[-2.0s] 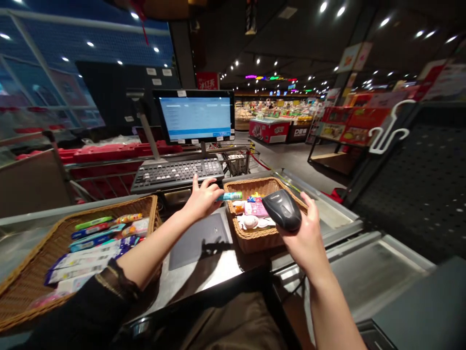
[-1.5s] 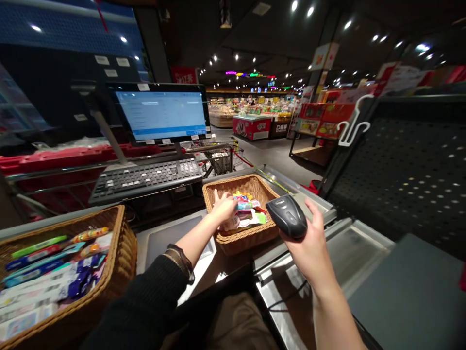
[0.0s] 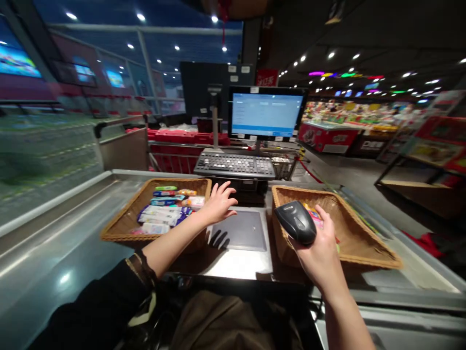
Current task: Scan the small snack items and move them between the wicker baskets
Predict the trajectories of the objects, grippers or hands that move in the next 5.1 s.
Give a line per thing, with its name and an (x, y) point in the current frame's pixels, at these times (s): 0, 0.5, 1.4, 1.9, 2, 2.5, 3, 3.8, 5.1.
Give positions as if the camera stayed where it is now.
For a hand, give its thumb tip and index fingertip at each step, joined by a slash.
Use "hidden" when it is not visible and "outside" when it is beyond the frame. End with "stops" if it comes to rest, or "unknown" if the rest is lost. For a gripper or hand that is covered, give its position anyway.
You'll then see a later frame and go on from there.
black handheld barcode scanner: (296, 222) (220, 226) (216, 231) (229, 229) (232, 230) (238, 230) (247, 228) (249, 231) (386, 255)
white and purple snack stick packet: hidden hidden hidden hidden (173, 213) (179, 205) (216, 199) (231, 200) (333, 209)
left hand: (234, 213)/(236, 206) (157, 218)/(164, 212) (154, 219)/(156, 224) (158, 213)/(165, 214) (163, 214)/(166, 215) (165, 203)/(171, 206) (200, 197)/(204, 200) (217, 197)/(222, 198) (307, 211)/(305, 211)
right hand: (290, 233)/(294, 223) (225, 236)/(219, 221) (222, 242)/(216, 229) (233, 240)/(228, 224) (238, 239)/(232, 223) (242, 240)/(238, 226) (255, 240)/(248, 222) (261, 245)/(253, 229) (376, 262)/(379, 251)

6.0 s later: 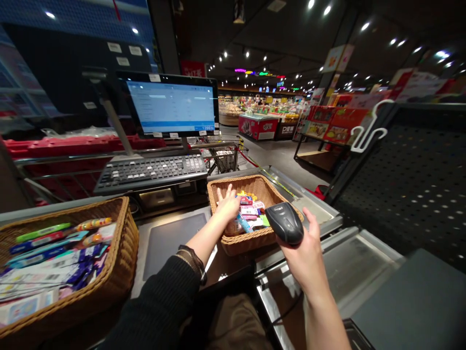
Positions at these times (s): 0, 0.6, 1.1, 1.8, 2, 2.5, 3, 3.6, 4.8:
black handheld barcode scanner: (285, 223) (249, 215) (173, 241) (159, 254) (160, 254) (158, 257) (160, 251) (168, 252) (286, 216)
white and purple snack stick packet: hidden hidden hidden (61, 279) (58, 272) (58, 268) (120, 228) (142, 221) (243, 198)
left hand: (236, 203)/(240, 203) (193, 214)/(198, 210) (63, 261)/(79, 250) (16, 302)/(42, 282) (16, 295)/(29, 289) (19, 290)/(29, 282) (106, 225)/(111, 226) (130, 216)/(137, 216) (230, 199)/(231, 198)
right hand: (280, 231)/(282, 221) (244, 226)/(249, 214) (171, 255)/(175, 241) (163, 267)/(159, 253) (162, 268)/(160, 254) (162, 266)/(158, 253) (171, 261)/(162, 246) (181, 261)/(171, 244) (281, 228)/(283, 220)

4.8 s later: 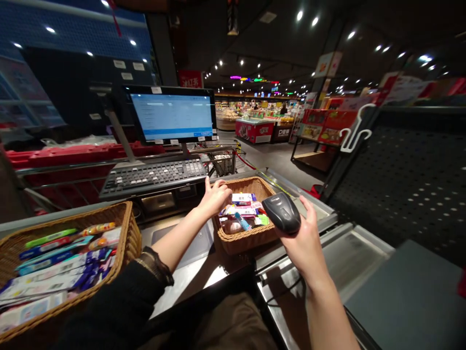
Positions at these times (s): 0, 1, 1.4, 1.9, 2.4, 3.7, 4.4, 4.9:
black handheld barcode scanner: (282, 213) (284, 219) (262, 217) (214, 229) (202, 233) (189, 244) (185, 249) (203, 234)
white and purple snack stick packet: (241, 197) (248, 205) (230, 212) stops
white and purple snack stick packet: hidden hidden hidden hidden (74, 270) (166, 225) (166, 222) (181, 213)
left hand: (230, 200)/(230, 199) (238, 206)/(239, 206) (210, 206)/(215, 204) (72, 257)/(84, 250) (45, 282)/(48, 286) (143, 231)/(146, 229) (144, 232)/(147, 227) (160, 220)/(162, 218)
right hand: (277, 224)/(279, 217) (279, 229)/(281, 219) (256, 228)/(260, 219) (210, 241)/(214, 227) (199, 245)/(204, 233) (200, 252)/(191, 238) (200, 257)/(189, 247) (211, 244)/(206, 225)

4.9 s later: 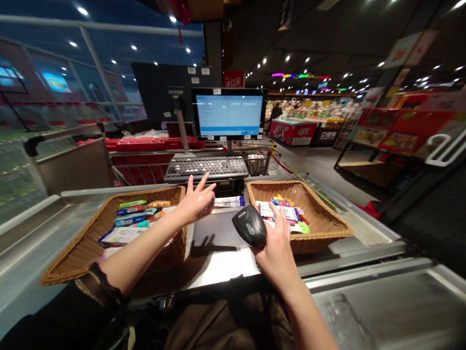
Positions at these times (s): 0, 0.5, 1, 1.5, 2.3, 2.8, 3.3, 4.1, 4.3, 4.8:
black handheld barcode scanner: (250, 226) (338, 229) (343, 234) (336, 231) (248, 225) (242, 226) (237, 227) (235, 234) (238, 233) (331, 225)
white and purple snack stick packet: (226, 202) (286, 201) (286, 206) (283, 211) (283, 211) (283, 211) (283, 211) (283, 211) (283, 211) hidden
white and purple snack stick packet: hidden hidden hidden hidden hidden (138, 235) (176, 204) (218, 205) (223, 204) (280, 196)
left hand: (210, 205)/(211, 203) (270, 201)/(271, 202) (273, 205)/(274, 208) (275, 202)/(279, 201) (132, 231)/(141, 225) (117, 246)/(129, 238) (165, 203)/(167, 201) (202, 200)/(206, 199) (205, 200)/(208, 199) (255, 197)/(257, 193)
right hand: (257, 237)/(253, 218) (333, 238)/(336, 227) (338, 243)/(340, 233) (330, 241)/(333, 229) (246, 236)/(247, 220) (242, 238)/(244, 226) (243, 237)/(238, 222) (250, 246)/(240, 234) (252, 244)/(243, 230) (323, 235)/(327, 226)

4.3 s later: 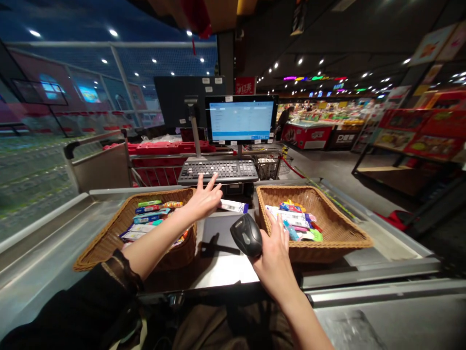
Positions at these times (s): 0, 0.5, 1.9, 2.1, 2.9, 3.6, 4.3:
black handheld barcode scanner: (247, 235) (345, 232) (297, 226) (275, 227) (258, 229) (259, 229) (234, 226)
white and purple snack stick packet: (232, 206) (283, 201) hidden hidden (291, 219) stops
white and purple snack stick packet: hidden hidden hidden hidden (144, 235) (146, 234) (173, 210)
left hand: (215, 202)/(218, 201) (264, 201)/(266, 197) (181, 212)/(186, 209) (149, 226)/(156, 224) unknown
right hand: (260, 248)/(251, 233) (335, 242)/(340, 233) (290, 237)/(295, 226) (271, 237)/(274, 224) (255, 238)/(259, 228) (258, 240)/(259, 225) (240, 238)/(235, 223)

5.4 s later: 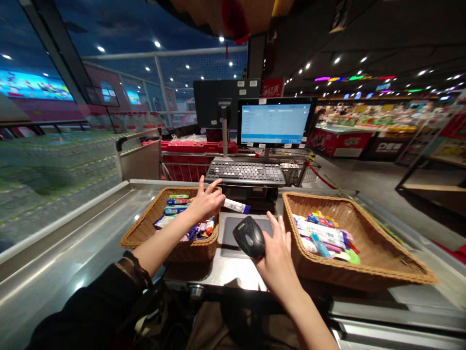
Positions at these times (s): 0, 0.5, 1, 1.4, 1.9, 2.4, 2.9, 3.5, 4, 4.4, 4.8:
black handheld barcode scanner: (249, 237) (254, 237) (346, 237) (427, 270) (422, 271) (371, 253) (288, 236) (269, 238) (274, 237) (267, 237) (282, 237)
white and purple snack stick packet: (234, 206) (239, 205) (295, 208) (343, 219) (335, 223) (326, 231) stops
white and purple snack stick packet: hidden hidden hidden hidden hidden hidden (183, 226) (182, 225) (184, 220) (222, 203) (264, 205)
left hand: (219, 203)/(224, 201) (222, 203)/(226, 203) (263, 203)/(265, 204) (313, 217)/(319, 215) (313, 220)/(314, 221) (291, 219)/(294, 212) (180, 218)/(188, 213) (167, 229)/(171, 228) (170, 221)/(174, 218) (206, 199)/(209, 199) (247, 198)/(248, 198)
right hand: (262, 249)/(252, 235) (267, 249)/(257, 233) (344, 250)/(348, 234) (415, 278)/(420, 264) (411, 278)/(415, 265) (364, 264)/(369, 250) (285, 247)/(288, 233) (271, 248)/(269, 238) (275, 248)/(274, 235) (274, 248)/(268, 232) (295, 251)/(287, 224)

